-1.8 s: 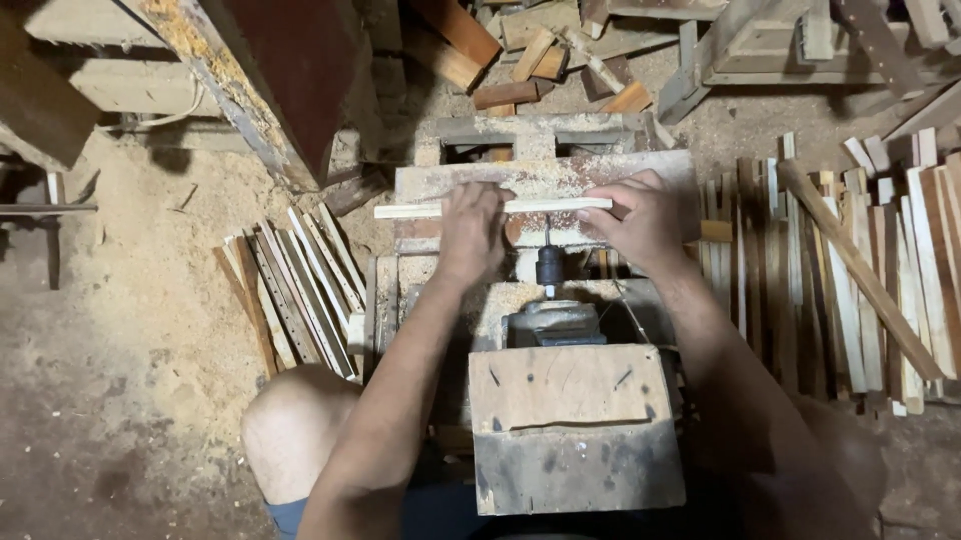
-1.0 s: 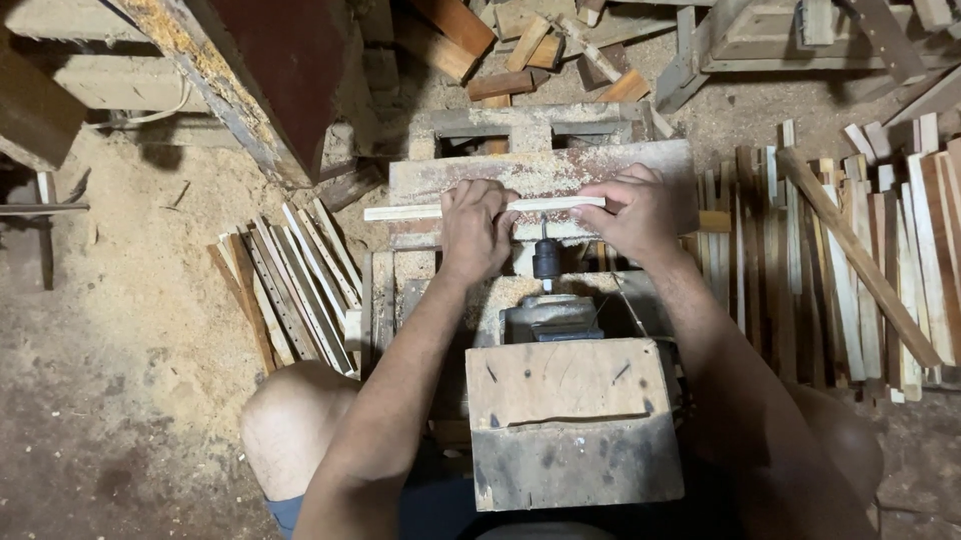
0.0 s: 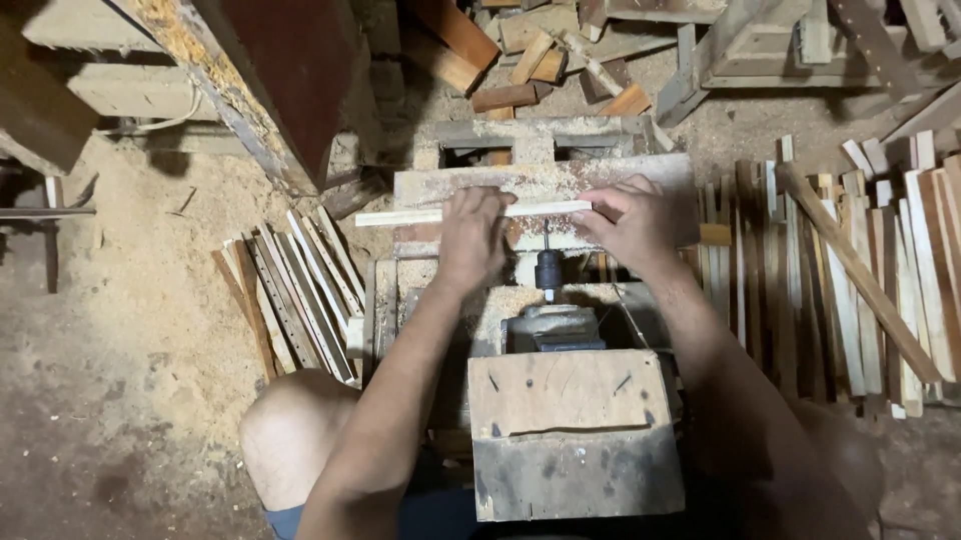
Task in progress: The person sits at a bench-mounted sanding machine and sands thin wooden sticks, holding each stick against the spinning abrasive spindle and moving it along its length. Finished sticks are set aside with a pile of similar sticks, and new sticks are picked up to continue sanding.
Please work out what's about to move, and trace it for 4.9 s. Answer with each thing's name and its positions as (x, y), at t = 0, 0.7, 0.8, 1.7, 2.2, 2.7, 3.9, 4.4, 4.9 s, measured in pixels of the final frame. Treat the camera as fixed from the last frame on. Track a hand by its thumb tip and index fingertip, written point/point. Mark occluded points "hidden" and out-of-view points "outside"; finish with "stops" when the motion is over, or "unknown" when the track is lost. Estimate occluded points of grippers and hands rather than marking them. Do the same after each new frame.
pale thin wooden stick: (473, 213) (468, 218) (468, 218) (457, 212) (451, 216) (452, 219) (362, 276) (261, 292) (296, 284)
left hand: (506, 218)/(511, 208) (519, 224)/(514, 214) (518, 224)/(515, 215) (512, 220)/(518, 208) (520, 219)/(518, 213) (524, 224)/(521, 215) (358, 304)/(357, 293) (267, 300)/(271, 297) (296, 294)/(296, 288)
right hand: (579, 220)/(581, 201) (575, 221)/(577, 207) (577, 223)/(577, 208) (578, 218)/(572, 202) (573, 219)/(569, 205) (573, 223)/(569, 208) (455, 240)/(437, 219) (274, 341)/(274, 324) (310, 322)/(313, 318)

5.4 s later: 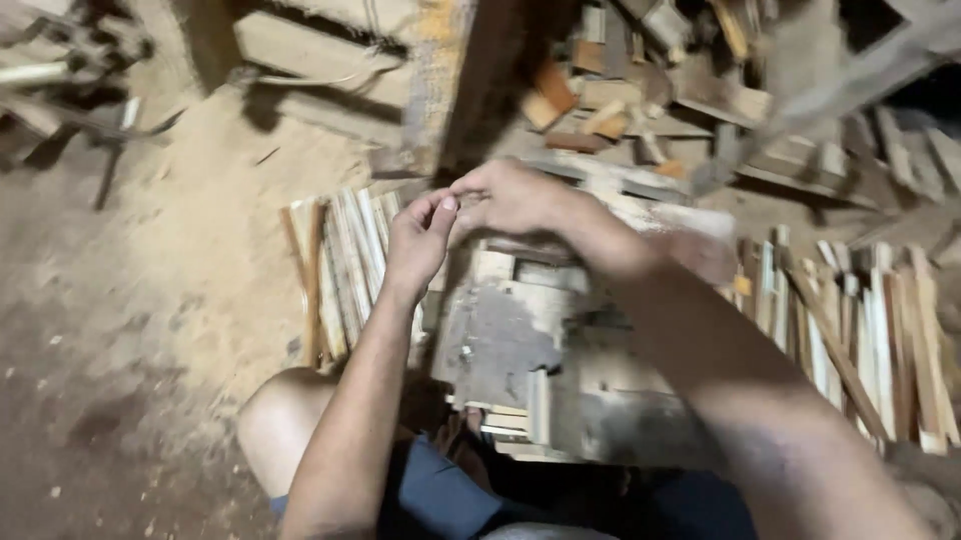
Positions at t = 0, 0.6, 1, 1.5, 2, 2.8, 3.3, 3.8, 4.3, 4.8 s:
gray-brown thin wooden stick: hidden hidden hidden hidden (714, 375) (682, 247) (667, 238) (683, 259) (711, 262) (715, 266)
left hand: (448, 202)/(455, 195) (763, 267)/(764, 244) (762, 319)/(748, 300) (751, 317)/(743, 299) (786, 314)/(772, 287) (599, 191)/(583, 161) (566, 212)/(563, 206) (580, 249)/(577, 244) (605, 256)/(605, 251) (609, 258)/(606, 258)
right hand: (463, 225)/(450, 200) (800, 314)/(805, 305) (722, 347)/(718, 342) (734, 349)/(722, 352) (710, 351)/(708, 344) (749, 290)/(726, 280) (726, 270)/(729, 250) (666, 268)/(674, 250) (657, 264)/(671, 248) (656, 268)/(669, 254)

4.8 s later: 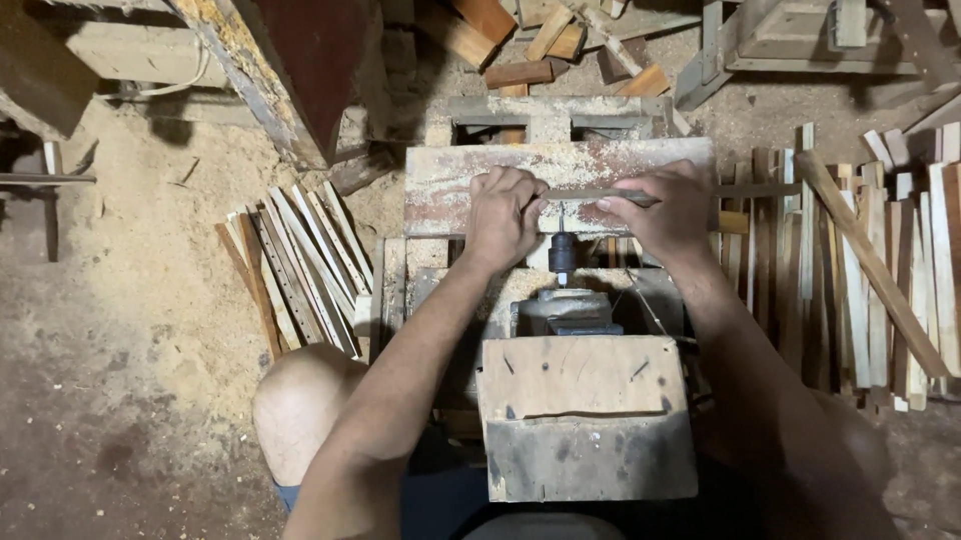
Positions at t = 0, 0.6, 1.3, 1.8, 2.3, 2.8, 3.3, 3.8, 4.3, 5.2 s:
gray-brown thin wooden stick: (668, 191) (668, 195) (653, 186) (652, 186) (650, 191) (646, 189) (629, 186) (624, 188) (624, 194) (610, 186)
left hand: (544, 202)/(542, 201) (545, 204)/(543, 203) (542, 195)/(542, 185) (538, 199)/(537, 193) (537, 204)/(534, 199) (535, 195)/(534, 191) (516, 196)/(513, 193) (515, 198)/(511, 193) (514, 201)/(516, 197) (527, 197)/(521, 192)
right hand: (602, 203)/(615, 184) (606, 206)/(619, 186) (592, 195)/(604, 177) (582, 197)/(595, 177) (587, 200)/(599, 185) (586, 194)/(596, 178) (613, 196)/(630, 177) (613, 197)/(629, 180) (613, 203)/(630, 183) (597, 197)/(614, 179)

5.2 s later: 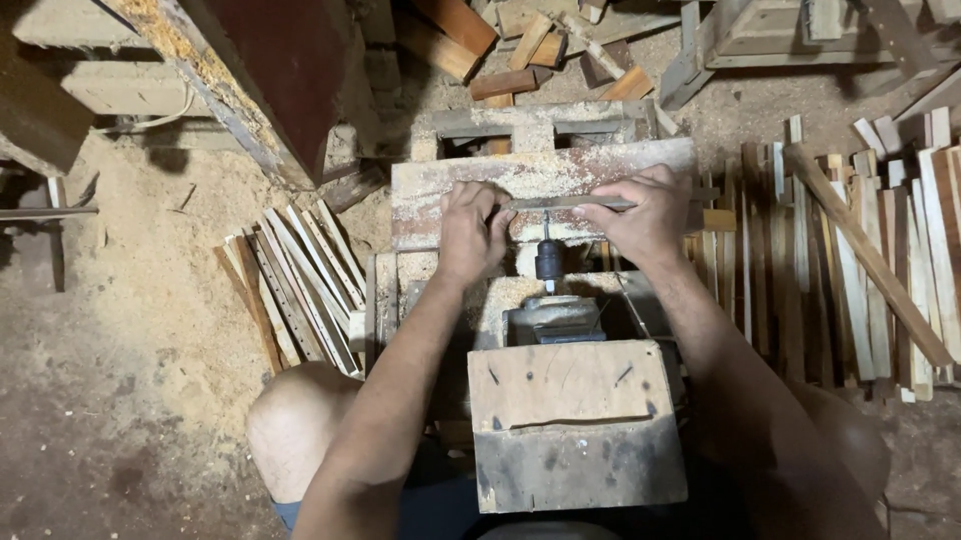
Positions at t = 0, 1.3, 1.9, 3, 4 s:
gray-brown thin wooden stick: (592, 199) (582, 192) (567, 197) (551, 198) (542, 198)
right hand: (579, 211)/(594, 193) (598, 204)/(614, 184) (597, 205)/(610, 187) (593, 205)/(605, 189) (594, 206)/(606, 181)

